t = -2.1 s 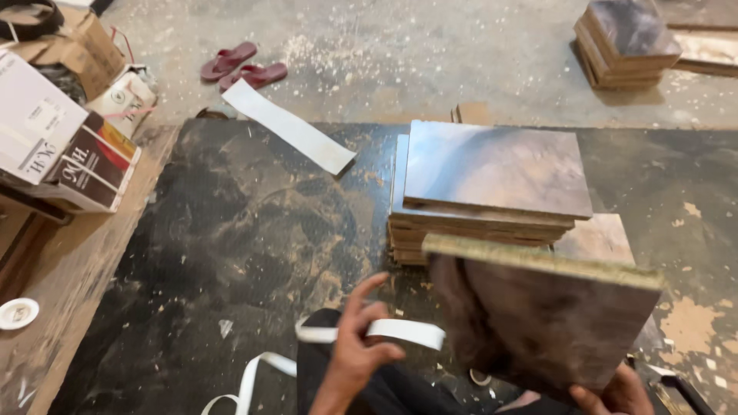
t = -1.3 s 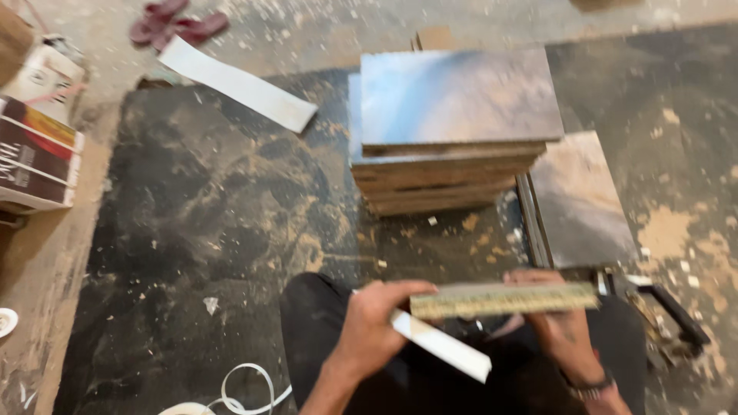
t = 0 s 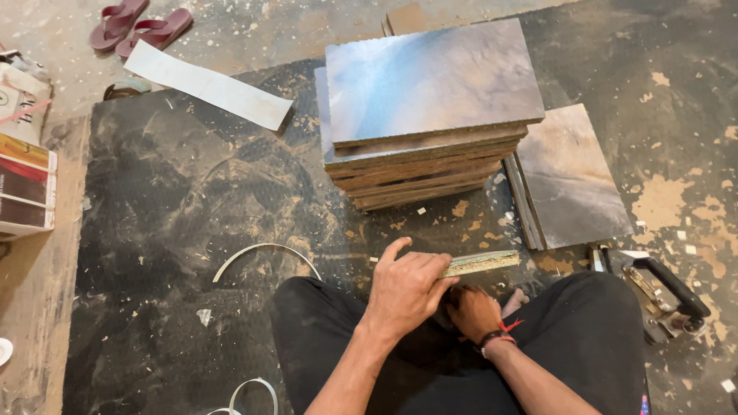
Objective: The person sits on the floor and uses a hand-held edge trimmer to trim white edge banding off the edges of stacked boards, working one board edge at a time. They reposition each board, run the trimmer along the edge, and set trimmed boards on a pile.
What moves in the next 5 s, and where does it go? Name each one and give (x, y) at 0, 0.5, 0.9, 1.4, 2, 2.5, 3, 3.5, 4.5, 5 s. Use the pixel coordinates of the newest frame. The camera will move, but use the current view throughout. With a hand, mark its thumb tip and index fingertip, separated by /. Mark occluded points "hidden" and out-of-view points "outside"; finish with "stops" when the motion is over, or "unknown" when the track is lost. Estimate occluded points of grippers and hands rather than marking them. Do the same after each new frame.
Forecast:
marble-patterned laminated board: (459, 266) (461, 251) (458, 249) (460, 252) (455, 245) (458, 260) (455, 248) stops
small black tape roll: hidden (447, 288) (459, 286) (453, 279) (445, 274) (451, 288) (448, 280) (444, 274) (441, 283) (432, 285)
left hand: (456, 279)/(449, 260) (435, 261)/(454, 253) (451, 271)/(449, 263) (448, 236)/(439, 234) (439, 230)/(433, 229) (449, 248)/(440, 244) (427, 266)/(438, 241) (428, 258)/(435, 239) (444, 265)/(430, 255) (437, 264)/(425, 256)
right hand: (442, 301)/(451, 294) (455, 311)/(455, 295) (451, 293)/(456, 280) (451, 264)/(454, 280) (446, 261)/(443, 282) (448, 266)/(448, 298) (444, 256)/(443, 285) (445, 258)/(445, 281) (448, 270)/(440, 280) (441, 263)/(438, 276)

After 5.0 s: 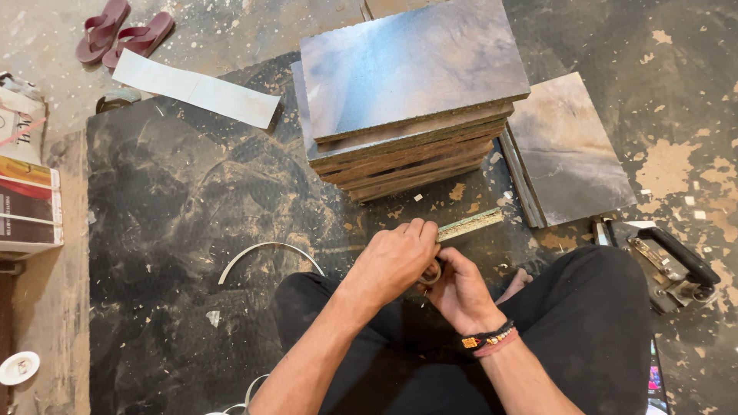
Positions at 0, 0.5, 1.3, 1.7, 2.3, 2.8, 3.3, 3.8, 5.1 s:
marble-patterned laminated board: (445, 233) (446, 227) (393, 246) (378, 265) (391, 261) (418, 250) (450, 215) (454, 216) (449, 234)
small black tape roll: (430, 272) (424, 298) (467, 266) (464, 267) (469, 265) (466, 258) stops
left hand: (433, 251)/(421, 244) (439, 244)/(429, 230) (345, 259)/(332, 243) (308, 286)/(300, 270) (327, 285)/(317, 270) (383, 271)/(368, 254) (292, 244)/(288, 244) (312, 297)/(321, 295) (261, 270)/(267, 263)
right hand: (439, 249)/(436, 263) (428, 280)/(418, 294) (465, 259)/(458, 269) (463, 260)/(457, 271) (466, 257)/(460, 265) (463, 262)/(480, 223) (476, 239)/(480, 215) (467, 221)/(468, 208) (477, 237)/(468, 223)

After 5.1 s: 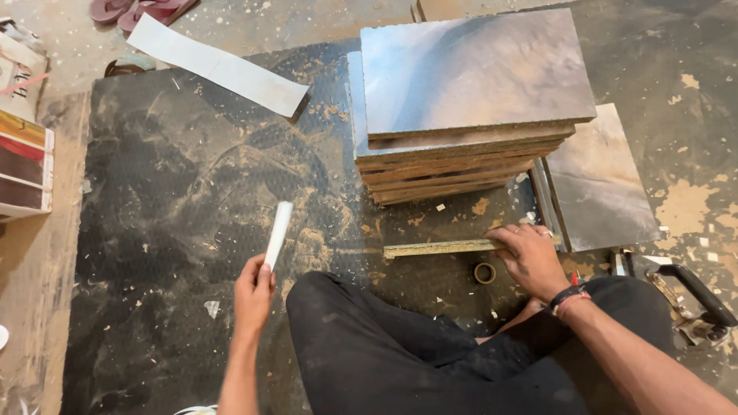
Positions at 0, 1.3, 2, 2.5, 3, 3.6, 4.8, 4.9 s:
marble-patterned laminated board: (467, 247) (473, 240) (462, 243) (456, 242) (460, 242) (454, 238) (435, 247) (426, 247)
white edge banding strip: (278, 236) (479, 235) (457, 237) (424, 240) (426, 242) (420, 238) (421, 241) (410, 243)
metal iron with black handle: (678, 300) (678, 300) (678, 300) (678, 300) (674, 300) (684, 272) (569, 230) (551, 232)
left hand: (270, 262)/(276, 256) (473, 246)/(470, 228) (388, 251)/(387, 229) (496, 242)/(500, 235) (488, 247)/(496, 237) (486, 234)/(496, 233) (491, 244)/(497, 238) (476, 242)/(482, 237)
right hand: (496, 252)/(488, 238) (534, 238)/(535, 223) (546, 236)/(546, 220) (543, 238)/(541, 221) (665, 270)/(680, 271) (654, 249)/(671, 249) (556, 202)/(568, 194) (540, 202)/(554, 196)

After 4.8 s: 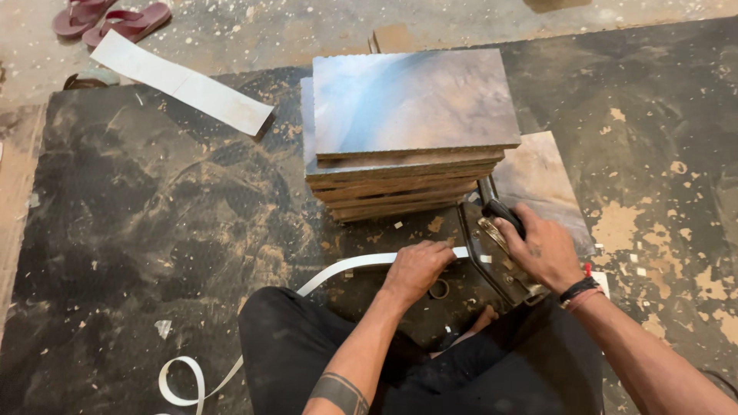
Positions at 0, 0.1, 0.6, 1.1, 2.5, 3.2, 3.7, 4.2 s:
marble-patterned laminated board: (392, 264) (383, 265) (387, 262) (416, 260) (406, 261) (432, 259) (440, 256) (441, 255)
white edge banding strip: (378, 258) (368, 260) (384, 258) (405, 256) (395, 258) (335, 263) (342, 259) (341, 260)
metal iron with black handle: (509, 248) (493, 249) (426, 253) (524, 244) (516, 247) (357, 263) stops
left hand: (444, 261)/(450, 255) (430, 259)/(436, 254) (368, 266)/(373, 260) (373, 267)/(375, 259) (343, 269)/(347, 262) (332, 268)/(329, 254) (340, 256)/(336, 259) (343, 259)/(338, 257)
right hand: (500, 222)/(512, 214) (487, 222)/(500, 217) (417, 227)/(432, 220) (525, 211)/(541, 210) (513, 214)/(533, 215) (351, 230)/(374, 226) stops

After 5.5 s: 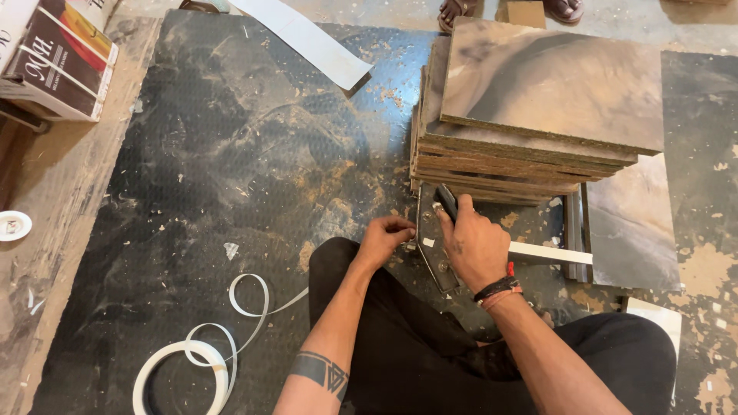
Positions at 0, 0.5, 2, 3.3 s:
marble-patterned laminated board: (514, 251) (523, 252) (485, 244) (495, 248)
white edge banding strip: (519, 248) (421, 232) (474, 239) (487, 243)
metal iron with black handle: (447, 236) (458, 235) (578, 259) (701, 342)
left hand: (417, 230)/(418, 224) (411, 228)/(415, 219) (405, 233)/(406, 222) (401, 236)/(402, 227)
right hand: (440, 213)/(463, 216) (452, 214)/(474, 214) (570, 230)/(588, 228) (575, 223)/(573, 218)

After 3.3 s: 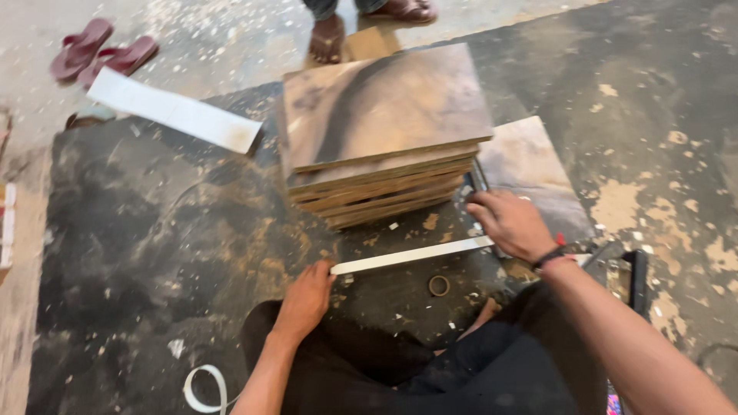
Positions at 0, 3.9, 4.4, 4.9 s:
marble-patterned laminated board: (417, 257) (432, 261) (410, 259) (411, 260)
white edge banding strip: (409, 255) (436, 257) (407, 259) (407, 259)
left hand: (332, 277)/(330, 267) (362, 252)/(362, 238) (401, 227)/(379, 205) (379, 230)/(362, 219)
right hand: (475, 210)/(476, 205) (369, 257)/(379, 255) (442, 229)/(441, 224) unknown

